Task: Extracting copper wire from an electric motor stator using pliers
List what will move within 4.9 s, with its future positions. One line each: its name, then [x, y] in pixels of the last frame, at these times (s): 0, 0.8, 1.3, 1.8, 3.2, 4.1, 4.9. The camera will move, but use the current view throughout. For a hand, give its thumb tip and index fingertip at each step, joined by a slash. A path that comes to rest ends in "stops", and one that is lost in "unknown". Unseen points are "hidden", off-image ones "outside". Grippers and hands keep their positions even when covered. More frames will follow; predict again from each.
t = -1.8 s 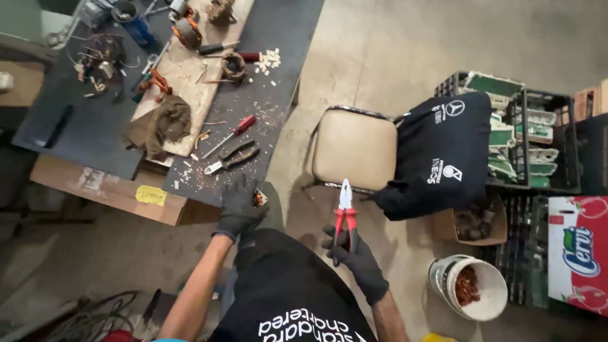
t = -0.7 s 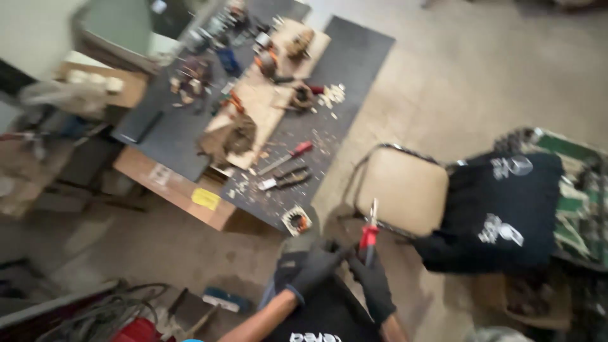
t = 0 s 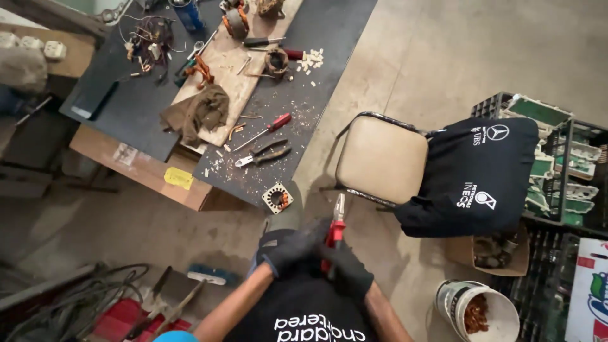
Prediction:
red-handled pliers: [336, 230] [320, 209] [304, 203] [309, 201] [308, 194] [307, 211] [302, 214]
square metal motor stator: [277, 199] [280, 194] [277, 192] [280, 191] [286, 179] stops
copper wire bundle: [284, 200] [284, 196] [280, 198] [282, 198] [288, 179] [289, 182] [290, 200]
left hand: [316, 217]/[329, 217] [289, 206]/[276, 185] [286, 199]/[278, 185] [285, 197]/[279, 189] [273, 161]/[253, 142] stops
right hand: [311, 239]/[316, 235] [332, 231]/[321, 216] [321, 219]/[311, 208] [315, 216]/[317, 207] [311, 207]/[317, 198] [307, 218]/[316, 209] [296, 219]/[302, 216]

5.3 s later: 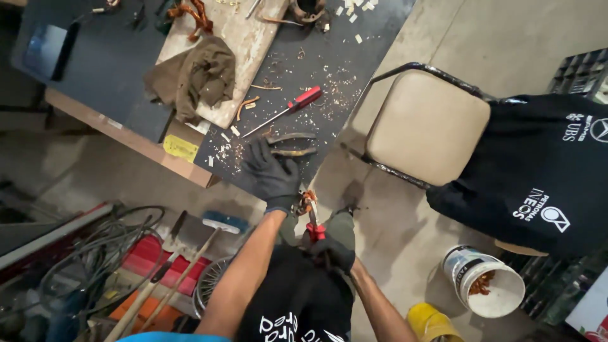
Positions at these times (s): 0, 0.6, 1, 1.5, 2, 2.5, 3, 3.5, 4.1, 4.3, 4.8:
red-handled pliers: [315, 229] [327, 218] [321, 224] [304, 236] [303, 239] [302, 233] [303, 235] [303, 234] [304, 224] [314, 216] [315, 227]
square metal motor stator: [304, 202] [304, 198] [303, 199] [300, 198] [296, 201] [296, 194] [297, 196] [296, 196] [293, 197] [296, 193] [292, 188]
copper wire bundle: [308, 199] [310, 192] [307, 198] [304, 204] [301, 206] [304, 205] [300, 208] [293, 212] [281, 222] [293, 205] [300, 200]
left hand: [290, 164]/[261, 139] [291, 162]/[265, 138] [289, 162]/[262, 137] [291, 162]/[265, 133] [286, 161]/[266, 136] [268, 165]/[244, 154] [273, 165]/[247, 154] [275, 163]/[248, 151] [261, 168]/[239, 157] [274, 162]/[255, 150] [269, 172]/[250, 156]
right hand: [310, 244]/[315, 231] [324, 239]/[324, 234] [325, 244]/[323, 242] [308, 258]/[302, 251] [296, 240]/[291, 247] [291, 244]/[286, 246] [301, 250]/[295, 241] [303, 248]/[296, 248] [315, 233]/[305, 232] [314, 232]/[322, 230] [312, 244]/[305, 235]

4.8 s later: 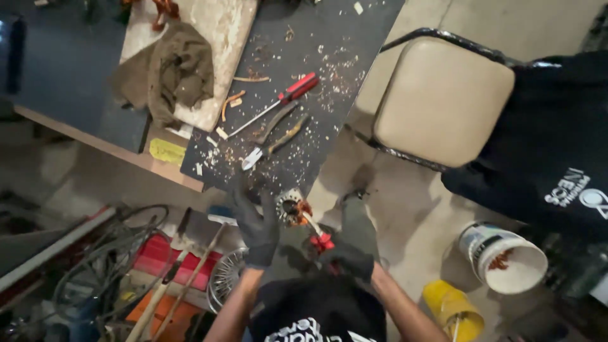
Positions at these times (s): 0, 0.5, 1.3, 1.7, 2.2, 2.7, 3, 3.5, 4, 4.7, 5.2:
red-handled pliers: [321, 240] [321, 246] [335, 259] [316, 257] [317, 265] [316, 257] [320, 254] [325, 250] [316, 239] [291, 253] [288, 248]
square metal motor stator: [291, 208] [290, 210] [304, 210] [303, 209] [301, 207] [302, 212] [302, 211] [290, 201] [287, 200] [282, 200] [281, 199]
copper wire bundle: [302, 211] [292, 219] [300, 218] [298, 215] [297, 213] [299, 217] [304, 217] [296, 207] [293, 207] [290, 206] [287, 206]
left hand: [261, 192]/[239, 174] [305, 218]/[300, 216] [300, 203]/[297, 202] [293, 200]/[293, 202] [314, 212]/[300, 183] [288, 217]/[290, 193] [317, 239]/[309, 199] [281, 203]/[279, 175] [296, 219]/[284, 187] [276, 218]/[281, 186] [270, 217]/[278, 185]
right hand: [319, 260]/[311, 250] [317, 257]/[336, 225] [335, 270]/[333, 250] [332, 302]/[303, 269] [330, 307]/[302, 275] [322, 291]/[302, 262] [323, 286]/[305, 259] [326, 286]/[308, 252] [312, 273]/[300, 242] [281, 278]/[283, 267] [279, 276]/[277, 270]

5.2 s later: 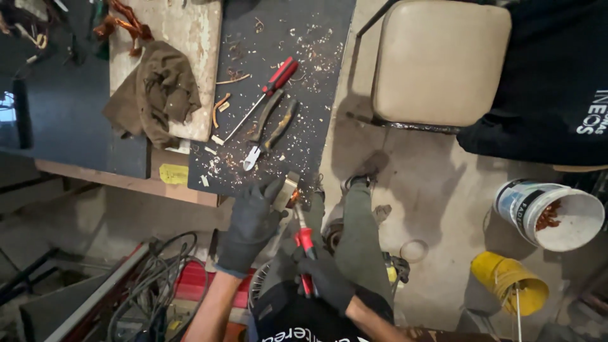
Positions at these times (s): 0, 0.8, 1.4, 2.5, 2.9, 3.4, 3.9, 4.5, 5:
red-handled pliers: [304, 238] [312, 223] [328, 217] [332, 216] [334, 215] [331, 212] [335, 210] [335, 215] [350, 229]
square metal motor stator: [287, 191] [289, 189] [275, 179] [272, 175] [271, 174] [291, 186] [278, 185] [278, 185] [298, 188]
copper wire bundle: [295, 197] [297, 193] [269, 179] [266, 175] [263, 173] [283, 183] [266, 181] [266, 181] [293, 192]
left hand: [280, 212]/[281, 178] [280, 209]/[283, 175] [266, 194]/[256, 158] [260, 190]/[280, 178] [257, 173]/[256, 165] [306, 196]/[279, 180] [254, 191]/[251, 178] [245, 202]/[256, 162] [298, 204]/[293, 166]
right hand: [299, 268]/[297, 262] [301, 239]/[303, 251] [326, 250]/[315, 218] [328, 247]/[320, 231] [335, 243]/[320, 221] [331, 242]/[324, 213] [337, 242]/[330, 214] [338, 247]/[330, 230] [357, 265]/[342, 242]

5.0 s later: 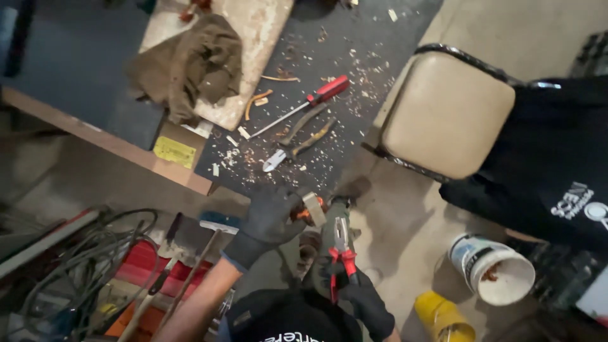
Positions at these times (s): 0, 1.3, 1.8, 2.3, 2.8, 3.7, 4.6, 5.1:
red-handled pliers: [343, 257] [343, 226] [345, 221] [343, 225] [330, 247] [325, 236] [328, 233] [331, 236]
square metal motor stator: [313, 209] [327, 196] [329, 195] [326, 200] [316, 231] [322, 219] [316, 216] [317, 216]
copper wire bundle: [306, 212] [325, 199] [325, 199] [330, 201] [317, 224] [315, 217] stops
left hand: [307, 224]/[312, 186] [322, 218]/[313, 178] [322, 219]/[316, 179] [325, 223]/[316, 186] [313, 227]/[309, 215] [355, 170]/[341, 160] [280, 174]/[240, 174] [278, 176]/[241, 168]
right hand: [343, 295]/[332, 268] [349, 258]/[337, 240] [343, 238]/[344, 247] [340, 239]/[345, 229] [329, 266]/[333, 257] [318, 252]/[329, 228] [323, 246]/[329, 223] [331, 249]/[333, 218]

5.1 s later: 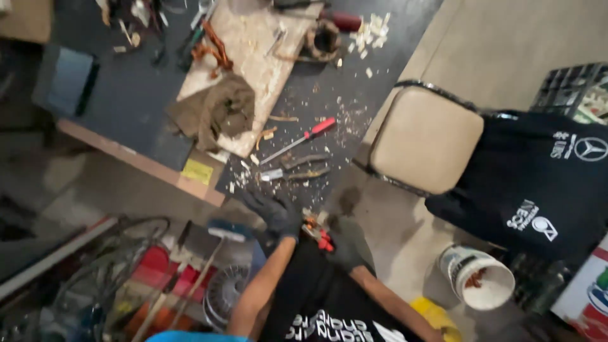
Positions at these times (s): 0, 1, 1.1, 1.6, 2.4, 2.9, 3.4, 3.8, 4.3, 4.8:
red-handled pliers: [323, 239] [318, 234] [318, 233] [317, 231] [331, 243] [334, 258] [337, 216] [340, 286] [324, 295] hidden
square metal motor stator: [310, 223] [307, 220] [306, 220] [307, 223] [308, 227] [304, 238] [298, 215] [298, 215] [298, 215] hidden
copper wire bundle: [310, 223] [308, 217] [307, 215] [307, 219] [312, 228] [325, 235] [345, 189] [329, 264] [299, 274] [308, 221]
left hand: [280, 193]/[252, 187] [271, 193]/[250, 187] [270, 194]/[248, 186] [273, 193]/[249, 186] [277, 192]/[254, 187] [277, 200]/[256, 195] [277, 206]/[260, 193] [321, 254]/[310, 216] [298, 294]/[310, 276] [318, 244]/[320, 220]
right hand: [323, 250]/[325, 225] [316, 246]/[325, 224] [316, 246]/[323, 227] [312, 239]/[322, 225] [331, 242]/[337, 235] [323, 268]/[327, 263] [322, 234]/[321, 240] [328, 307]/[324, 295] [334, 319]/[320, 297] unknown

